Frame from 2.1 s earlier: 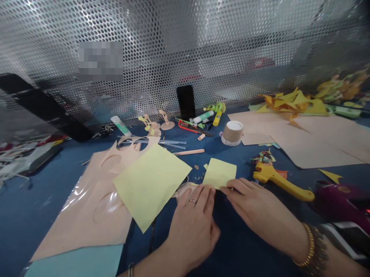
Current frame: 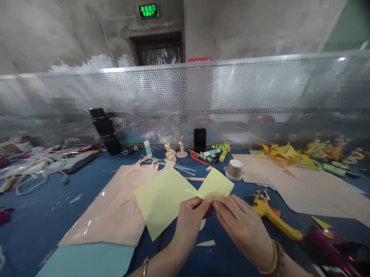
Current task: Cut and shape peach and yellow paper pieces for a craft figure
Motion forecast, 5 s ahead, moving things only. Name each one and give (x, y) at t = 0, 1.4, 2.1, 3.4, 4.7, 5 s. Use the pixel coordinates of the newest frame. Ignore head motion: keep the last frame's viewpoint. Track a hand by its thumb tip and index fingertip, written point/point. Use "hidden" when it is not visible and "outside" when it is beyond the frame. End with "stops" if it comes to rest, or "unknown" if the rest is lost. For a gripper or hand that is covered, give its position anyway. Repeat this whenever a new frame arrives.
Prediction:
small yellow paper piece: (215, 186) (222, 203) (221, 206) (215, 208) (209, 211) (207, 205)
left hand: (212, 197)/(216, 212) (212, 207)/(215, 223) (210, 206)/(212, 214) (208, 204)/(210, 207) (206, 203)/(201, 212) (207, 204)/(206, 201)
right hand: (220, 210)/(212, 205) (212, 212)/(214, 222) (212, 215)/(214, 228) (212, 216)/(208, 227) (209, 220)/(212, 232) (211, 215)/(209, 227)

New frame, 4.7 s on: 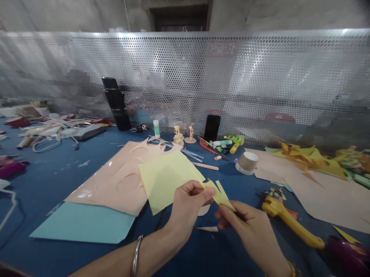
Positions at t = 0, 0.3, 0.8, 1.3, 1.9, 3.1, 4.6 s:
small yellow paper piece: (219, 196) (217, 189) (214, 192) (211, 189) (212, 185) (211, 186) (212, 201)
left hand: (216, 187)/(208, 195) (218, 188)/(216, 185) (217, 185)/(217, 185) (216, 184)/(215, 186) (220, 192)/(218, 191) (220, 188)/(218, 188) (214, 194)/(213, 195)
right hand: (218, 205)/(218, 218) (221, 200)/(215, 213) (219, 204)/(217, 221) (217, 207)/(218, 227) (222, 205)/(218, 212) (213, 207)/(214, 223) unknown

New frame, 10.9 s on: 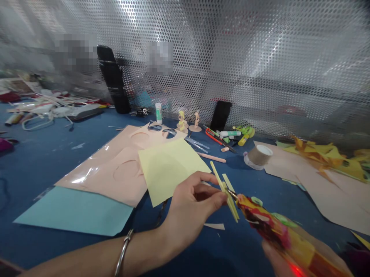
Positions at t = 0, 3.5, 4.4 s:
small yellow paper piece: (224, 192) (219, 177) (227, 196)
left hand: (229, 195)/(218, 186) (212, 166)/(201, 162) (231, 196)/(222, 194)

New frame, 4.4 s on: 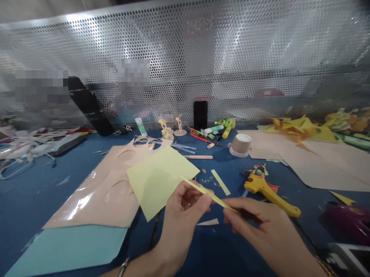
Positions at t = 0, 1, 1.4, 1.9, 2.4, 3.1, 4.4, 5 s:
small yellow paper piece: (208, 193) (205, 194) (207, 192) (206, 193) (202, 194) (210, 192) (239, 192) (236, 185)
left hand: (210, 193)/(203, 192) (208, 190)/(203, 179) (206, 186)/(201, 184) (209, 190)/(209, 189) (217, 195)/(218, 198) (216, 192)/(215, 186) (234, 212)/(236, 228) (239, 219)/(237, 230)
right hand: (224, 210)/(213, 207) (227, 212)/(210, 202) (231, 208)/(222, 207) (238, 204)/(233, 210) (223, 209)/(222, 212) (222, 201)/(216, 209) (243, 181)/(232, 177) (230, 194)/(222, 190)

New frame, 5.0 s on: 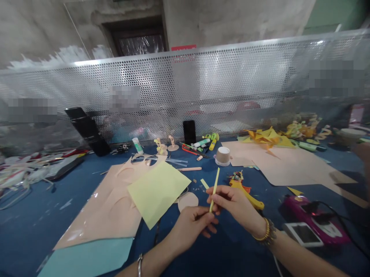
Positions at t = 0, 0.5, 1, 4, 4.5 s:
small yellow paper piece: (215, 189) (214, 186) (204, 189) (146, 172) hidden
left hand: (217, 213)/(218, 223) (213, 212)/(215, 218) (209, 205)/(210, 210) (147, 169)/(146, 166) unknown
right hand: (210, 195)/(206, 194) (211, 189)/(204, 186) (203, 192)/(196, 187) (172, 174)/(172, 170) (175, 182)/(175, 176)

